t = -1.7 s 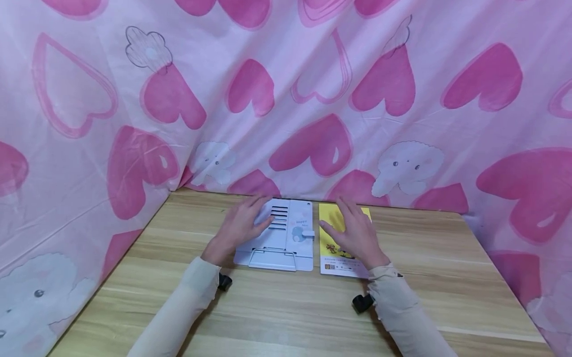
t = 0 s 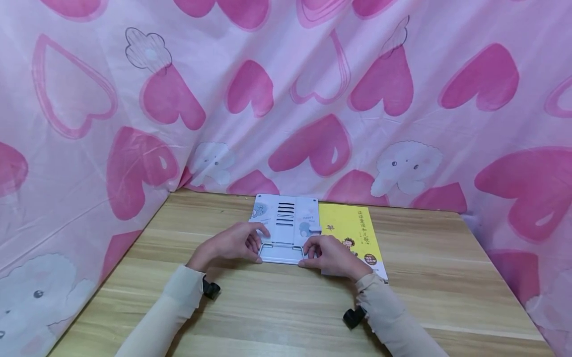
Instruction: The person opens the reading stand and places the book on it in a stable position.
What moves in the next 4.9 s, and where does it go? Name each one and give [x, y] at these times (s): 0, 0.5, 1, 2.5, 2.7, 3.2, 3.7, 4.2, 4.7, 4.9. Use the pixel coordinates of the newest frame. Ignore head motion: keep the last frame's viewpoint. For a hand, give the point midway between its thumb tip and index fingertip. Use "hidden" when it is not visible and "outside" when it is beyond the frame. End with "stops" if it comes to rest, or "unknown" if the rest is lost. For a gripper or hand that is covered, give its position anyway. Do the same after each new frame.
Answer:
light blue folding reading stand: [284, 229] [284, 230] [284, 230] [283, 229] [285, 228] [284, 221] stops
left hand: [265, 252] [263, 256] [266, 254] [252, 221] [253, 221] [251, 216] [254, 213] stops
right hand: [302, 263] [302, 264] [302, 263] [320, 234] [318, 233] [321, 224] [325, 218] [322, 224] [322, 229] [320, 233]

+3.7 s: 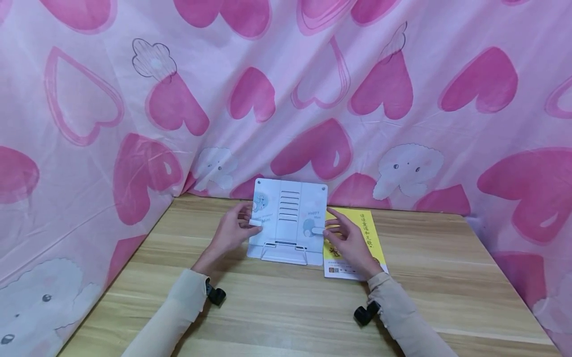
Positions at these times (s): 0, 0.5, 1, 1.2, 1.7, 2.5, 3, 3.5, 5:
light blue folding reading stand: [288, 219] [288, 218] [287, 219] [285, 220] [281, 223] [281, 231] [275, 242] [272, 239] [281, 229]
left hand: [257, 216] [256, 213] [256, 212] [255, 212] [253, 201] [269, 202] [269, 211] [264, 207] [284, 196]
right hand: [327, 220] [325, 227] [324, 232] [322, 236] [319, 240] [311, 249] [302, 250] [310, 252] [312, 254]

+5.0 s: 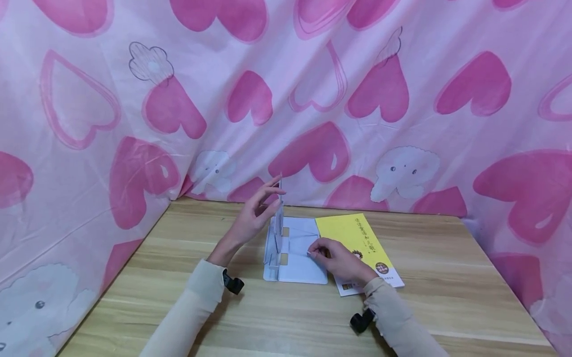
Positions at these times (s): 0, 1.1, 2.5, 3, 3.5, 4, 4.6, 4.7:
light blue folding reading stand: [279, 232] [294, 233] [295, 237] [294, 231] [291, 227] [287, 222] [293, 218] [293, 218]
left hand: [282, 198] [286, 211] [280, 213] [271, 213] [264, 215] [256, 223] [261, 220] [260, 220]
right hand: [310, 257] [305, 255] [303, 261] [314, 256] [316, 249] [325, 236] [331, 228] [332, 228]

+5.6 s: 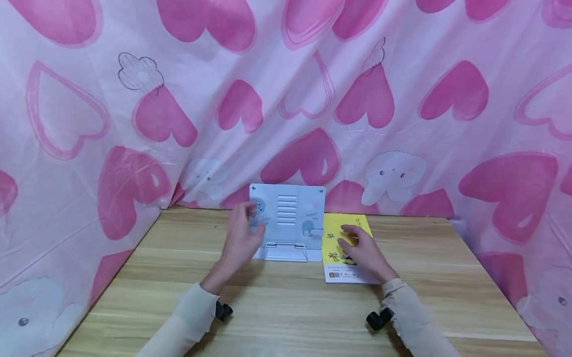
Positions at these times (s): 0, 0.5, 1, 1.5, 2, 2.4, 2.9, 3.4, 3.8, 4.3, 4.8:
yellow children's book: [349, 246] [352, 248] [354, 248] [356, 247] [355, 240] [349, 228] [334, 205] [318, 196] [300, 191] [291, 191] [289, 189]
left hand: [263, 216] [333, 257] [340, 260] [340, 259] [335, 254] [327, 241] [309, 220] [288, 210] [272, 207] [261, 205] [259, 205]
right hand: [341, 235] [362, 243] [363, 244] [366, 240] [364, 236] [373, 221] [364, 224] [349, 217] [333, 208] [322, 208] [322, 211]

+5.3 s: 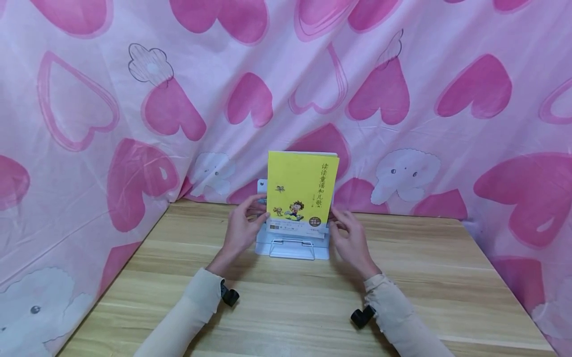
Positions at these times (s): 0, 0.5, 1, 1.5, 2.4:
yellow children's book: [301, 194] [298, 205] [296, 208] [295, 209] [303, 210]

